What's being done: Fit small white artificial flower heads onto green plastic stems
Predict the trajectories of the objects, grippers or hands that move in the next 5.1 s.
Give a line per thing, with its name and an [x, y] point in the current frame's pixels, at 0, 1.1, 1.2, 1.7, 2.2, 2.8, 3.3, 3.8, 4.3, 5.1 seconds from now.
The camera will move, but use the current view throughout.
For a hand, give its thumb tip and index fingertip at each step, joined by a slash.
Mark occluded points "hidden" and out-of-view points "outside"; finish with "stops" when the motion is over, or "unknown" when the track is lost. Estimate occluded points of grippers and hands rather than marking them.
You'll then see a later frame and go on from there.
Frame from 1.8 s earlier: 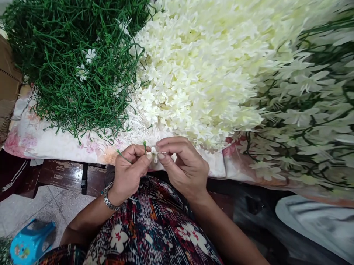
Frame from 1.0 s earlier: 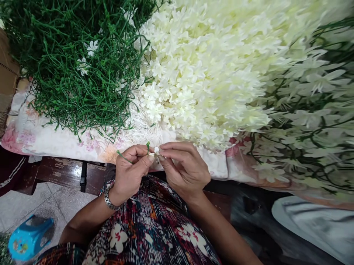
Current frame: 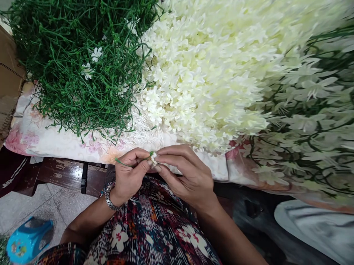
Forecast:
green plastic stem: [130, 166] [133, 168] [135, 169] [140, 170] [146, 175] [147, 177] [146, 176] [147, 177] [137, 171] [140, 174]
small white flower head: [154, 159] [164, 166] [170, 167] [165, 167] [163, 166] [162, 164] [160, 161] stops
left hand: [153, 162]/[151, 161] [153, 163]/[158, 160] [153, 164]/[159, 162] [153, 167]/[162, 167] [151, 168]/[159, 166] [154, 165]/[159, 168] [152, 163]/[158, 165] stops
right hand: [159, 168]/[158, 160] [167, 166]/[167, 165] [173, 167]/[172, 166] [172, 170]/[168, 168] [170, 170]/[164, 168] [168, 166]/[164, 165] [165, 164]/[162, 163] [163, 162]/[161, 161] [164, 163]/[160, 161] [163, 162]/[161, 164]

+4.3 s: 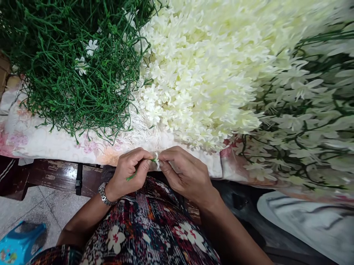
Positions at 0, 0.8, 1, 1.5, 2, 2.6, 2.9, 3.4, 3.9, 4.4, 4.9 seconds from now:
green plastic stem: [136, 172] [139, 175] [140, 175] [141, 175] [130, 165] [135, 170] [134, 168] [136, 168] [137, 167] [131, 167] [137, 177]
right hand: [163, 163]/[160, 161] [162, 163]/[160, 164] [162, 163]/[159, 164] [161, 161]/[159, 163] [167, 168]/[162, 162] [165, 163]/[163, 163] [162, 159]/[160, 162] [162, 161]/[158, 162] [161, 160]/[158, 161] [167, 166]/[160, 163] [165, 163]/[159, 164]

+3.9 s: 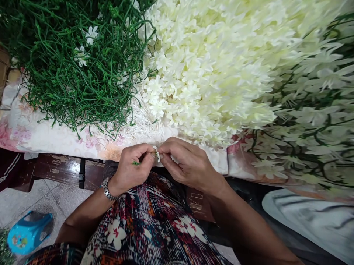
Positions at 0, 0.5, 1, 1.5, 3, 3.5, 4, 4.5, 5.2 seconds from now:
green plastic stem: [138, 163] [132, 162] [138, 172] [139, 170] [181, 144] [159, 164] [157, 179] [154, 180] [154, 181]
small white flower head: [157, 153] [158, 155] [158, 154] [156, 152] [179, 162] [159, 195] [160, 200] [157, 200] [157, 199]
small white flower head: hidden hidden hidden hidden hidden [184, 148] [181, 157] [175, 154] [175, 154]
left hand: [151, 154]/[154, 161] [152, 156]/[155, 162] [151, 160]/[156, 159] [152, 156]/[158, 154] [183, 131]/[186, 133] [184, 146]/[183, 145] [172, 155]/[179, 152] [172, 153]/[173, 152] [171, 154]/[177, 154]
right hand: [163, 155]/[160, 157] [169, 162]/[162, 158] [167, 159]/[161, 159] [165, 155]/[160, 156] [209, 150]/[207, 146] [211, 159]/[213, 152] [191, 161]/[184, 150] [183, 159]/[179, 156] [181, 158]/[178, 156]

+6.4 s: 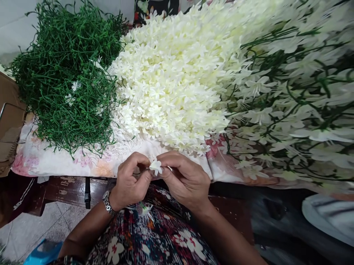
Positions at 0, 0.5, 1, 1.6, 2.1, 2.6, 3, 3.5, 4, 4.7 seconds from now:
green plastic stem: [145, 193] [139, 185] [136, 174] [140, 174] [140, 168] [144, 167] [146, 167] [146, 166] [139, 166] [125, 175]
small white flower head: [146, 211] [141, 202] [127, 204] [132, 200] [133, 198] [133, 198] [134, 197] [135, 196] [123, 199] [108, 202]
small white flower head: [156, 166] [154, 163] [154, 169] [149, 168] [149, 164] [151, 166] [151, 165] [149, 164] [145, 163] [134, 167]
left hand: [150, 170]/[150, 168] [144, 168]/[148, 167] [139, 165]/[142, 165] [142, 167]/[147, 168] [143, 164]/[147, 165] [144, 164]/[148, 166] [145, 165]/[149, 168] [145, 165]/[150, 169] [141, 163]/[143, 166] [132, 165]/[133, 168]
right hand: [160, 169]/[159, 169] [157, 164]/[157, 163] [161, 171]/[158, 172] [156, 171]/[152, 171] [154, 167]/[151, 166] [156, 168]/[151, 167] [155, 168]/[152, 167] [155, 166]/[151, 167] [152, 166]/[148, 164] [143, 171]/[137, 170]

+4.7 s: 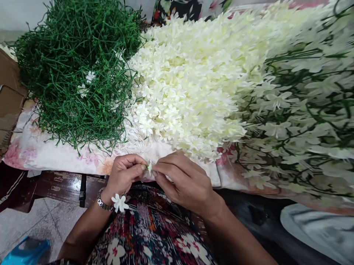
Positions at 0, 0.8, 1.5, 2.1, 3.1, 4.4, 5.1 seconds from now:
green plastic stem: [138, 175] [144, 168] [148, 174] [142, 188] [147, 172] [154, 171] [139, 182]
small white flower head: [119, 203] [128, 201] [135, 202] [146, 198] [135, 199] [141, 201] [125, 207]
small white flower head: [149, 168] [152, 162] [156, 169] [155, 169] [152, 166] [157, 167] [159, 171]
left hand: [148, 165]/[147, 168] [149, 163]/[149, 168] [149, 171]/[153, 172] [150, 170]/[151, 174] [149, 167]/[152, 173] [152, 169]/[156, 172] [153, 168]/[152, 171]
right hand: [158, 172]/[153, 171] [159, 166]/[154, 166] [163, 173]/[159, 172] [162, 175]/[159, 173] [157, 170]/[155, 172] [163, 170]/[159, 171] [170, 175]/[165, 170]

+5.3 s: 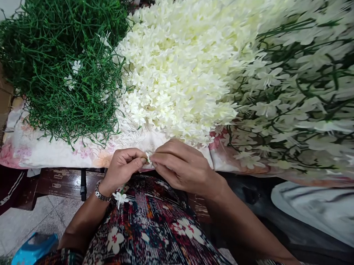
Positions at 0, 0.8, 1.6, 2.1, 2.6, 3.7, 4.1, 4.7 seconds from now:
small white flower head: hidden hidden hidden hidden hidden [137, 141] [144, 153] [143, 153]
thin white flower stamen: hidden hidden hidden hidden hidden [178, 148] [153, 152] [150, 153]
left hand: [147, 160]/[147, 164] [146, 160]/[146, 168] [133, 155]/[138, 146] [117, 154]/[123, 147] [112, 159]/[119, 151] [137, 140]/[136, 138] [144, 152]/[141, 149] [144, 154]/[141, 151]

